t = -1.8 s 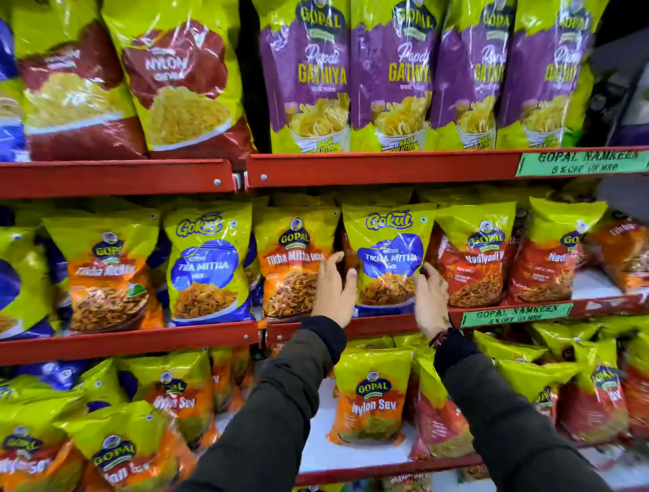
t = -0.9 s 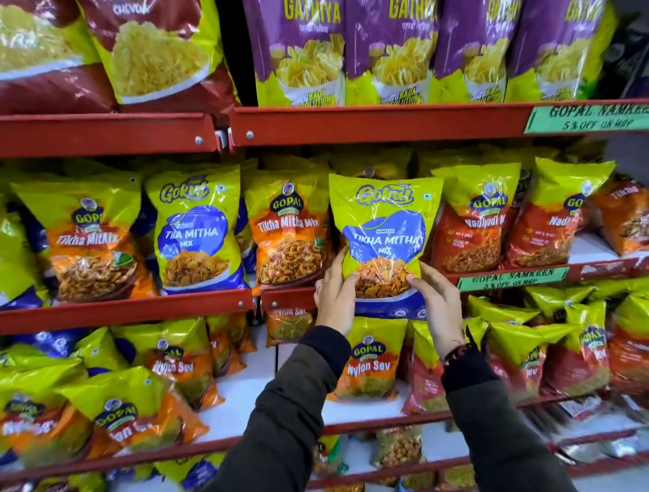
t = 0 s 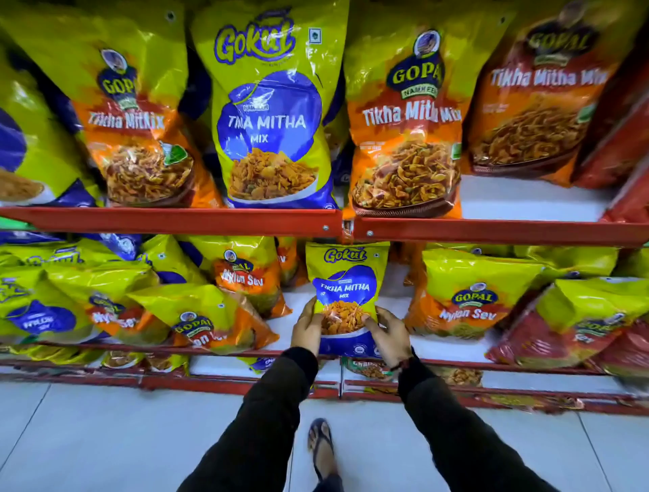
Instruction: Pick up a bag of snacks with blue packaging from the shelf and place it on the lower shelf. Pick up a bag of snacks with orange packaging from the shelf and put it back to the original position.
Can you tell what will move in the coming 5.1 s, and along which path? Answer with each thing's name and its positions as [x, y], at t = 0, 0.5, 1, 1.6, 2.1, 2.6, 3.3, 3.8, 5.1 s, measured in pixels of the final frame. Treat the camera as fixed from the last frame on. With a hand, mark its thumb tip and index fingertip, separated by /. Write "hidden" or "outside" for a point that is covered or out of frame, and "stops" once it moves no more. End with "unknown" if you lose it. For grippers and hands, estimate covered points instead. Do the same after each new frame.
orange and yellow Gopal Tikha Mitha Mix bag: [127, 114] [127, 114] [127, 114] [137, 121] [88, 106] [239, 190] [502, 289] [563, 211] [537, 122]
left hand: [321, 316]/[321, 300] [322, 308]/[313, 298] [257, 213]/[235, 171] [62, 91]/[80, 111] outside [60, 102]/[100, 119] [416, 212]/[417, 235] [506, 121]/[528, 137] [422, 227]/[431, 209]
right hand: [363, 320]/[365, 314] [381, 315]/[381, 295] [318, 208]/[315, 164] [169, 106]/[188, 113] [143, 81]/[158, 90] [315, 117]/[315, 118] outside outside [502, 235]/[495, 217]

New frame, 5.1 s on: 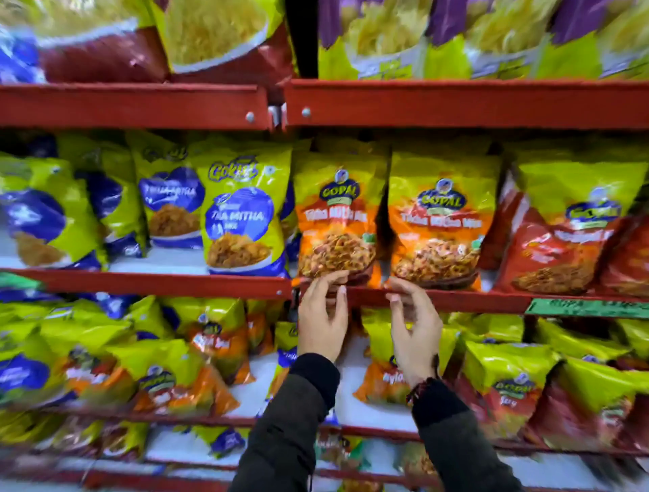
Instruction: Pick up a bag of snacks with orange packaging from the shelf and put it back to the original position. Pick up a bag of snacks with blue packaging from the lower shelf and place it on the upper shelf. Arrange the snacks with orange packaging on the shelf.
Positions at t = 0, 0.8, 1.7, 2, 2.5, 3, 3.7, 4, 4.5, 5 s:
blue and yellow Gokul Tikha Mitha Mix bag: [287, 363] [309, 374] [205, 312] [154, 226] [166, 211] [168, 211] [165, 212] [150, 213] stops
left hand: [339, 286]/[346, 274] [289, 351]/[288, 361] [155, 316]/[157, 306] [88, 224]/[95, 222] [119, 204]/[127, 203] [106, 175]/[102, 182] [130, 178]/[131, 161] [157, 173]/[160, 156] [298, 203]/[291, 220] [305, 187]/[310, 192]
right hand: [398, 294]/[391, 280] [319, 360]/[321, 366] [212, 328]/[222, 309] [141, 238]/[175, 214] [160, 214]/[174, 208] [193, 167]/[197, 177] [153, 180]/[174, 155] [222, 172]/[236, 152] [384, 188]/[392, 184] [378, 171]/[387, 187]

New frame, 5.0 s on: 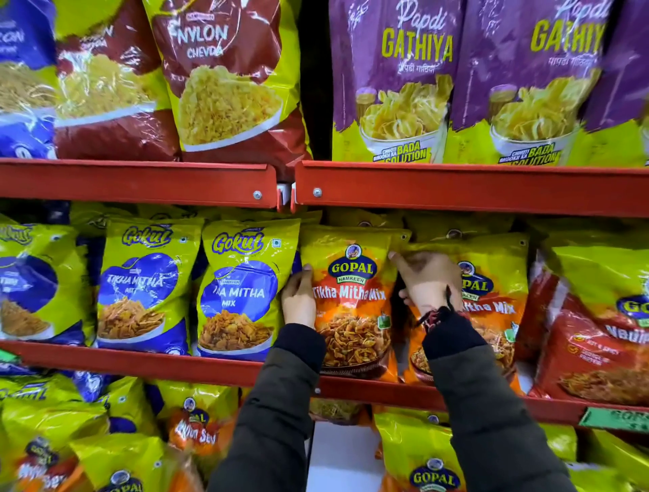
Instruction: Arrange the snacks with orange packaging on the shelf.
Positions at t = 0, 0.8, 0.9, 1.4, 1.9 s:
orange and yellow Gopal Tikha Mitha Mix bag: [475, 309] [475, 309] [475, 309] [460, 308] [461, 309]
left hand: [311, 264]/[317, 270] [303, 268]/[299, 266] [320, 273]/[295, 268] [425, 285]/[415, 316] [421, 289]/[415, 300]
right hand: [390, 249]/[400, 265] [420, 256]/[434, 255] [447, 254]/[463, 253] [523, 295]/[506, 306] [528, 293]/[512, 304]

